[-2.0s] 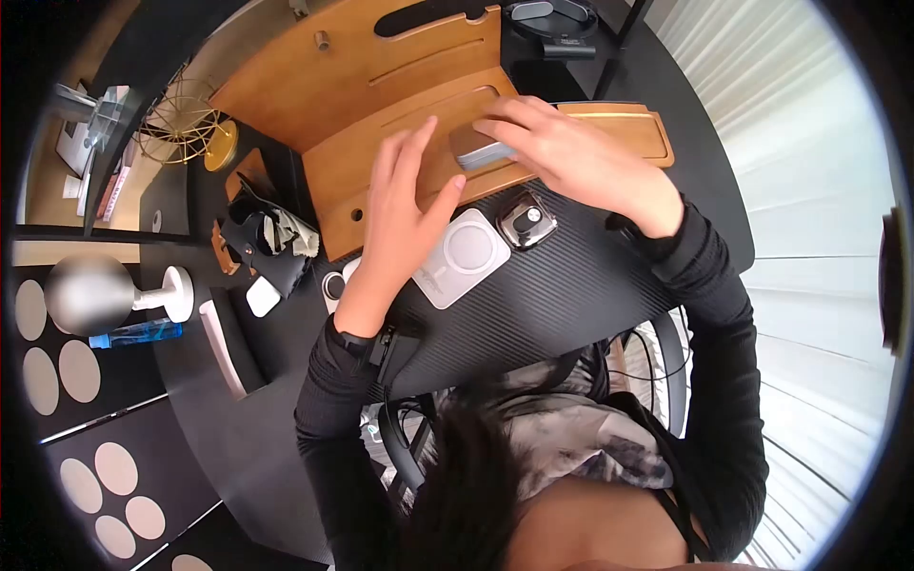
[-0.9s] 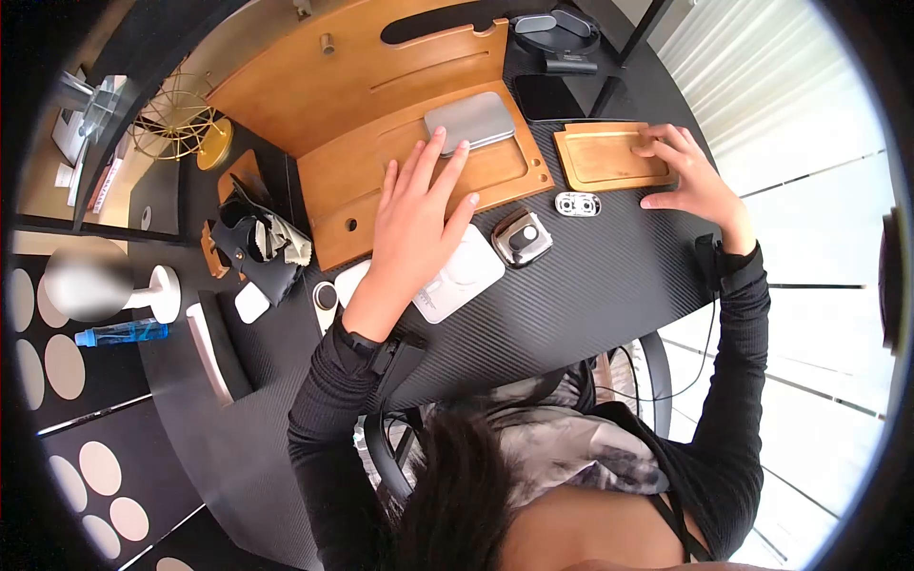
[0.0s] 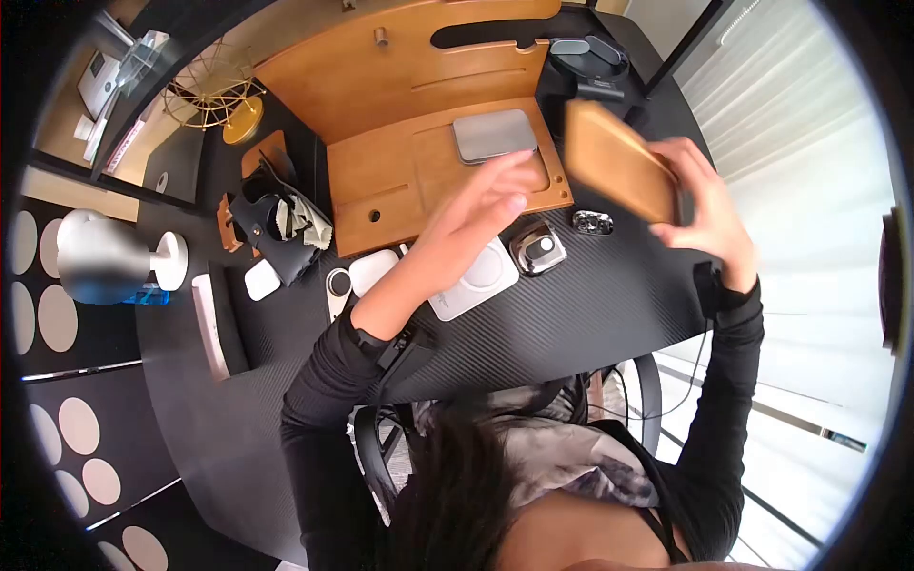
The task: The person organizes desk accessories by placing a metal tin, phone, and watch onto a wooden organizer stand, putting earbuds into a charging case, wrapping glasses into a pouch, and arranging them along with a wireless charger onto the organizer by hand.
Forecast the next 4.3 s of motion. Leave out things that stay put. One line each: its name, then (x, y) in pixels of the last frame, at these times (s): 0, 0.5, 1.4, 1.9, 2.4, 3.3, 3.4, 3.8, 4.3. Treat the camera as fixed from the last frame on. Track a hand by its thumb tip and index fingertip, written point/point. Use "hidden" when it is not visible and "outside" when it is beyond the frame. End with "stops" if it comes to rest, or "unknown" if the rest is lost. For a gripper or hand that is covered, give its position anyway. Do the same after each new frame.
shallow wooden tray: (620, 163) (474, 115) (481, 105) (425, 111) (490, 129) (485, 133) stops
black smartphone: (557, 120) (557, 120) (603, 125) (521, 92) (489, 92) (480, 103) stops
black headset band: (588, 57) (588, 57) (588, 57) (588, 57) (588, 57) (555, 25) stops
small silver gadget: (593, 223) (593, 223) (593, 223) (593, 223) (593, 223) (593, 223) (593, 223) (593, 223) (573, 227)
left hand: (517, 202)/(516, 157) (414, 143)/(433, 137) (425, 144)/(443, 138) (427, 142)/(443, 134) (418, 136)/(430, 148) (418, 137)/(435, 142) (417, 137)/(439, 133) (433, 152)/(450, 179) (541, 286)/(540, 217)
right hand: (658, 228)/(652, 149) (599, 147)/(594, 96) (620, 170)/(618, 112) (558, 146)/(538, 63) (538, 78)/(550, 65) (582, 68)/(558, 44) (578, 77)/(556, 49) (610, 243)/(604, 200) (589, 243)/(585, 216)

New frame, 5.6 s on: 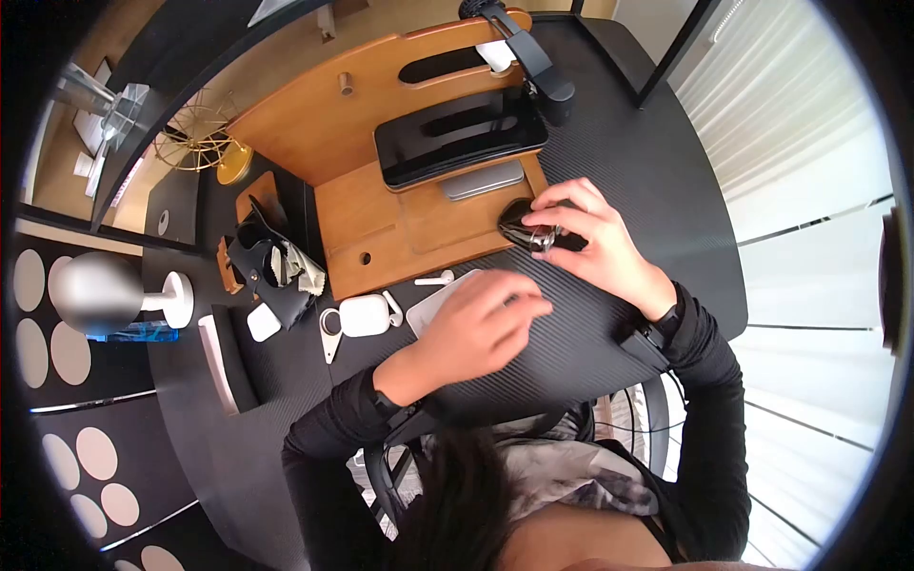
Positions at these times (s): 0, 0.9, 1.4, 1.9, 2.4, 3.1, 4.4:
black and silver gadget case: (528, 226) (510, 201) stops
white earbud: (436, 280) (419, 279) (469, 281) hidden hidden (361, 405) (356, 333)
white earbud: (393, 310) (393, 310) (393, 310) (393, 310) (378, 303) (349, 378) (344, 292)
white earbud charging case: (263, 323) (263, 323) (263, 323) (268, 328) (304, 323) (359, 309) (364, 309)
white earbud charging case: (364, 315) (358, 304) (364, 328) (351, 358) stops
white wireless charger: (430, 310) (430, 310) (437, 316) (420, 352) stops
left hand: (516, 317)/(537, 298) (380, 325)/(375, 288) (403, 352)/(387, 299) (281, 334)/(261, 316) (283, 311)/(297, 279) (344, 305)/(351, 278) (377, 340)/(361, 265)
right hand: (543, 255)/(530, 218) (458, 323)/(436, 296) (483, 292)/(469, 273) (488, 283)/(462, 273) (408, 309)/(409, 299) (390, 394)/(379, 378) (393, 335)/(379, 319)

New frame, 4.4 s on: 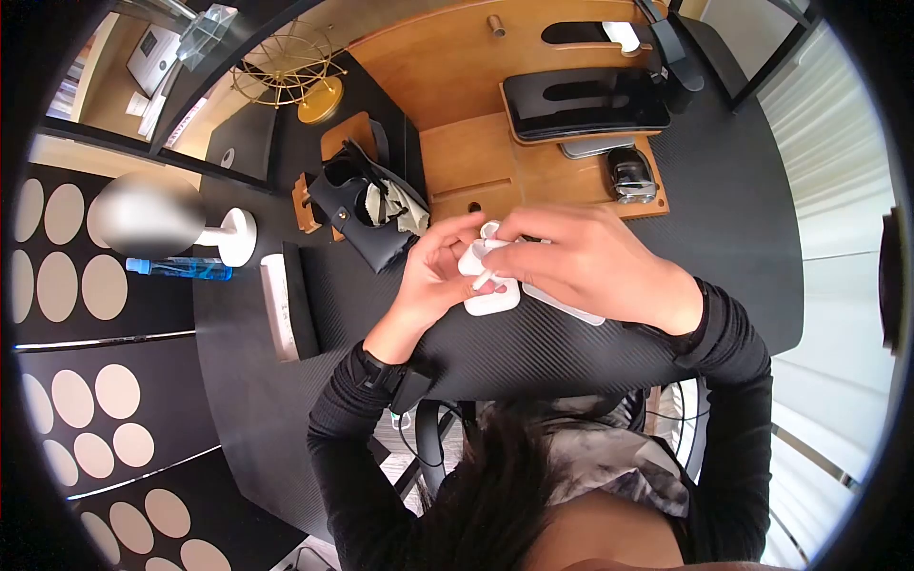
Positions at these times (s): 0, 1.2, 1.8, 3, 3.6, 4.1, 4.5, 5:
white earbud: (490, 230) (502, 236) (498, 221) (500, 247) hidden hidden hidden hidden
white earbud charging case: (478, 258) (482, 263) (483, 265) (486, 269) (485, 268) (505, 248) (608, 200) (575, 198)
white earbud charging case: (494, 297) (494, 297) (494, 297) (494, 297) (494, 297) (494, 297) (503, 279) (548, 188)
left hand: (487, 292)/(481, 212) (499, 295)/(495, 219) (489, 297)/(488, 221) (496, 303)/(499, 231) (493, 298)/(491, 241) (505, 286)/(480, 199) (501, 294)/(509, 233) (546, 227)/(537, 157)
right hand: (521, 285)/(512, 267) (530, 270)/(524, 255) (528, 263)/(499, 246) (525, 272)/(509, 255) (511, 275)/(497, 233) (524, 263)/(511, 235) (620, 216)/(620, 194) (586, 222)/(575, 200)

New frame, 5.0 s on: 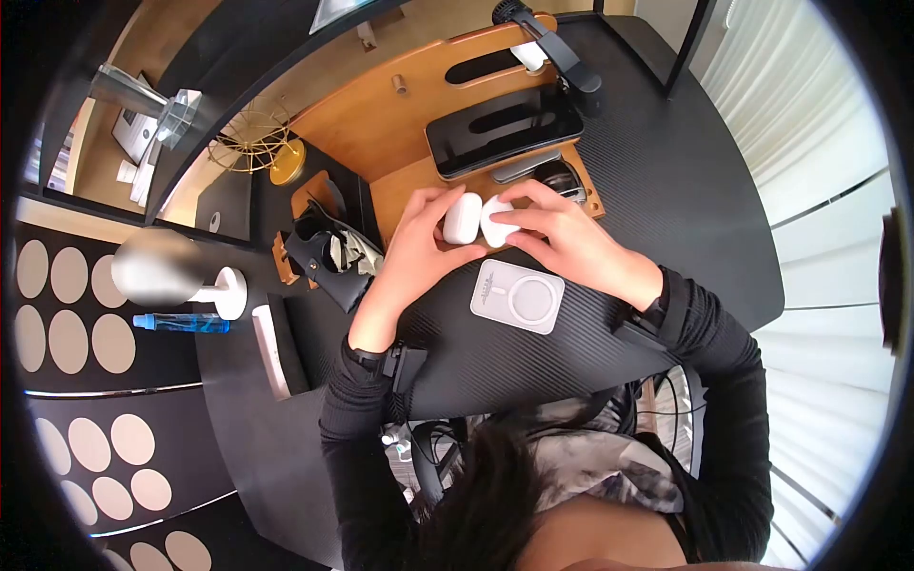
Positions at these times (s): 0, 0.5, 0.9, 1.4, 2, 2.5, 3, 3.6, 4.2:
white earbud charging case: (497, 221) (487, 197) (488, 196) (483, 179) hidden hidden hidden hidden hidden
white earbud charging case: (461, 218) (459, 200) (458, 201) (461, 188) stops
white wireless charger: (517, 295) (517, 295) (517, 295) (517, 295) (497, 291) (480, 216) (492, 206) stops
black leather glasses pouch: (330, 261) (330, 261) (330, 261) (330, 261) (330, 261) (330, 261) (340, 234) (322, 254) (308, 282)
dark sunglasses: (320, 238) (320, 238) (320, 238) (320, 238) (320, 238) (320, 238) (350, 225) (344, 234) (300, 239)
left hand: (482, 251)/(465, 190) (488, 228)/(452, 177) (483, 226)/(448, 180) (491, 201)/(451, 155) (478, 200)/(435, 141) (324, 259)/(307, 232) (359, 289)/(354, 256) (315, 262)/(317, 246) (346, 320)/(316, 280)
right hand: (512, 241)/(498, 223) (501, 271)/(500, 240) (508, 323)/(487, 264) (498, 260)/(492, 218) (525, 323)/(486, 286) (512, 246)/(483, 229) (392, 325)/(361, 294) (362, 306)/(361, 262) (365, 274)/(335, 232)

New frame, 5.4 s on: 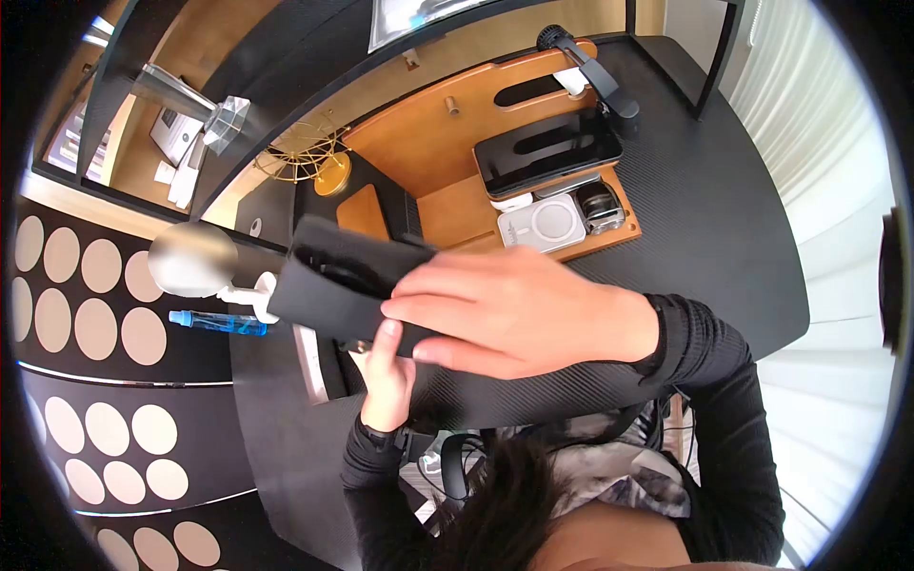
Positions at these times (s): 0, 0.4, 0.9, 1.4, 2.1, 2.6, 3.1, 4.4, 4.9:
black leather glasses pouch: (357, 288) (381, 310) (395, 318) (406, 271) (411, 159) (410, 169) stops
small notched wooden holder: (327, 267) (327, 267) (327, 267) (327, 267) (327, 267) (327, 267) (329, 257) (397, 252) (384, 281)
slotted wooden board: (363, 213) (363, 213) (363, 213) (363, 213) (363, 213) (363, 213) (363, 213) (382, 233) (370, 235)
left hand: (380, 319)/(380, 290) (400, 328)/(406, 282) (448, 390)/(443, 307) (443, 316)/(396, 264) (407, 194)/(397, 163) (385, 207)/(378, 178) (339, 278)/(325, 262) (387, 253)/(384, 231) (365, 266)/(359, 239)
right hand: (425, 351)/(417, 319) (430, 343)/(415, 321) (444, 346)/(426, 333) (452, 306)/(455, 299) (459, 240)/(452, 220) (467, 266)/(464, 248) (481, 310)/(481, 298) (487, 322)/(488, 311) (494, 319)/(495, 308)

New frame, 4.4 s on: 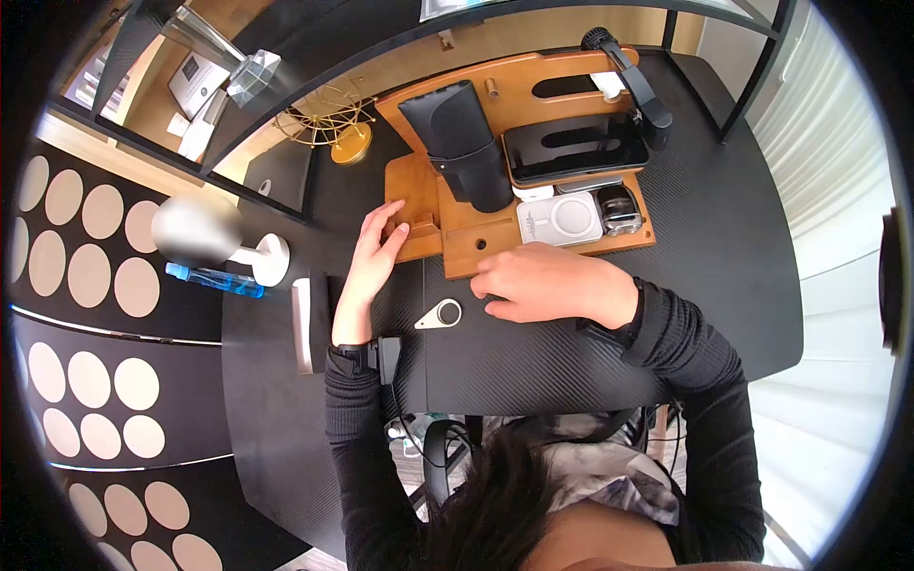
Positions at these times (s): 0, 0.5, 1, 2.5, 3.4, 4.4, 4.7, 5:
small notched wooden holder: (413, 227) (395, 254) (468, 235) stops
slotted wooden board: (413, 200) (396, 203) (438, 175) (449, 182) (443, 192) (443, 186) (443, 195) (443, 195)
long gray case: (310, 324) (310, 324) (310, 324) (310, 324) (361, 131) (426, 141) (419, 158) (419, 158)
left hand: (400, 227)/(400, 205) (376, 237)/(373, 210) (450, 254)/(425, 191) (294, 329)/(268, 317) (365, 166)/(357, 123) (418, 196)/(417, 172) (402, 294)/(399, 257) (446, 335)/(446, 292)
right hand: (497, 308)/(498, 297) (504, 305)/(505, 295) (523, 249)/(527, 232) (491, 183)/(502, 172) (491, 196)/(501, 180) (498, 200)/(505, 182) (501, 201)/(519, 184) (499, 210)/(526, 193)

